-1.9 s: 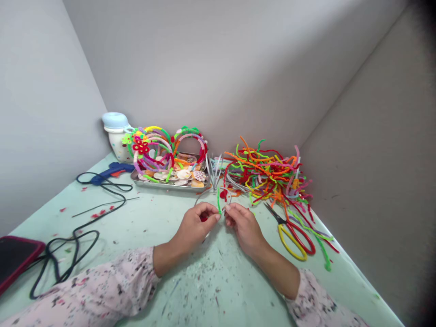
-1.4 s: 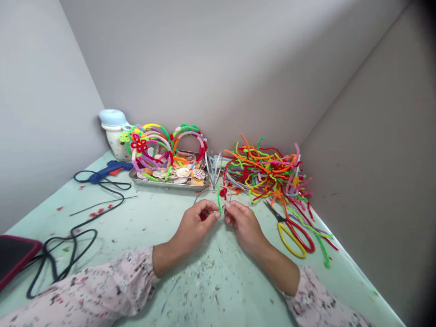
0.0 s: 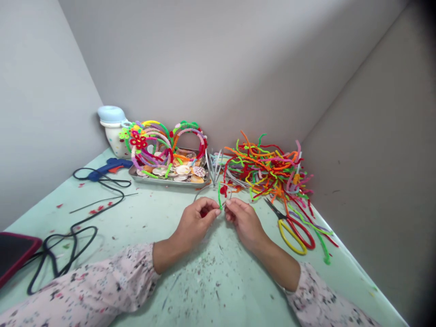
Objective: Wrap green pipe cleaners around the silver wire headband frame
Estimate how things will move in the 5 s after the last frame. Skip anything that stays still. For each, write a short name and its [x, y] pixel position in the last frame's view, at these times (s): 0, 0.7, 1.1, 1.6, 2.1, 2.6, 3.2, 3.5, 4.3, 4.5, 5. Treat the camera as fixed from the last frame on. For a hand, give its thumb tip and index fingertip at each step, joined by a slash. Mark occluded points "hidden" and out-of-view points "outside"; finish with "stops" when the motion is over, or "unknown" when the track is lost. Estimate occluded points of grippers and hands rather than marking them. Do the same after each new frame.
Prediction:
right hand: [227, 201]/[226, 211] [225, 202]/[225, 214] [226, 203]/[227, 216] [225, 203]/[226, 216] [226, 204]/[227, 216] [226, 204]/[227, 215] [226, 201]/[225, 213] [229, 200]/[225, 207] [228, 204]/[222, 198] [224, 206]/[219, 200] [224, 208]/[221, 207]

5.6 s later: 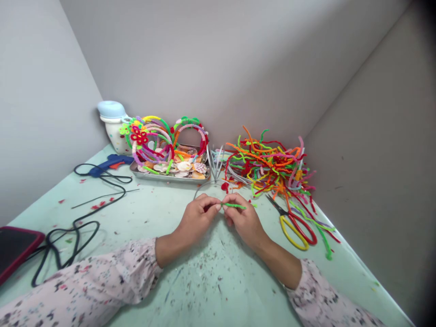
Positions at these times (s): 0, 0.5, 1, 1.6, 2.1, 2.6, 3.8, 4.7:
right hand: [225, 207]/[224, 204] [229, 201]/[230, 203] [226, 197]/[226, 215] [227, 203]/[225, 213] stops

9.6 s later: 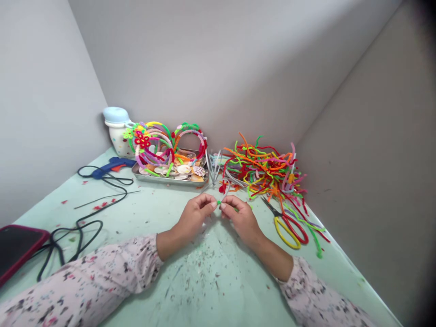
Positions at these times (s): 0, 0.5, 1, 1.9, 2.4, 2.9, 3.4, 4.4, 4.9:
silver wire headband frame: [217, 184] [218, 184] [218, 185] [218, 182] [218, 181] [230, 180] [260, 164] [222, 209] [216, 206]
green pipe cleaner: [219, 203] [219, 203] [220, 205] [220, 203] [224, 207] [221, 200] [244, 184] [211, 226] [208, 224]
left hand: [218, 204]/[216, 207] [217, 204]/[216, 208] [218, 206]/[216, 210] [219, 204]/[217, 206] [220, 209]/[221, 209] [210, 195]/[210, 188] [215, 192]/[214, 191] [210, 228]/[212, 229] [209, 226]/[209, 226]
right hand: [222, 205]/[221, 208] [221, 204]/[221, 208] [221, 205]/[219, 208] [223, 204]/[219, 203] [232, 202]/[225, 200] [236, 194]/[229, 195] [256, 188]/[250, 187] [222, 225]/[217, 227] [215, 225]/[213, 228]

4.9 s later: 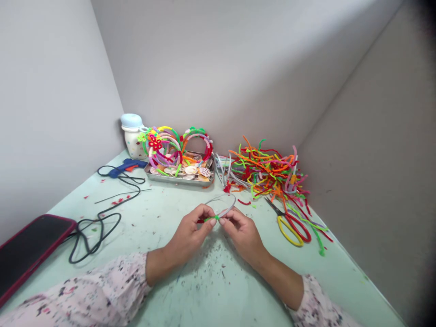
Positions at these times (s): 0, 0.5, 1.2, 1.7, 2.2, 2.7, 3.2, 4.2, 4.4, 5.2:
silver wire headband frame: [222, 203] [221, 201] [223, 202] [220, 190] [218, 188] [218, 188] [218, 187] [219, 188] [219, 189] [220, 197]
green pipe cleaner: [215, 218] [218, 218] [219, 220] [223, 212] stops
right hand: [221, 219]/[219, 222] [222, 219]/[218, 222] [223, 219]/[218, 222] [228, 211]/[230, 211] [227, 215]/[227, 222] [226, 215]/[224, 221] [226, 216]/[226, 221] [229, 217]/[226, 220] [229, 218]/[226, 220] [233, 208]/[229, 216]

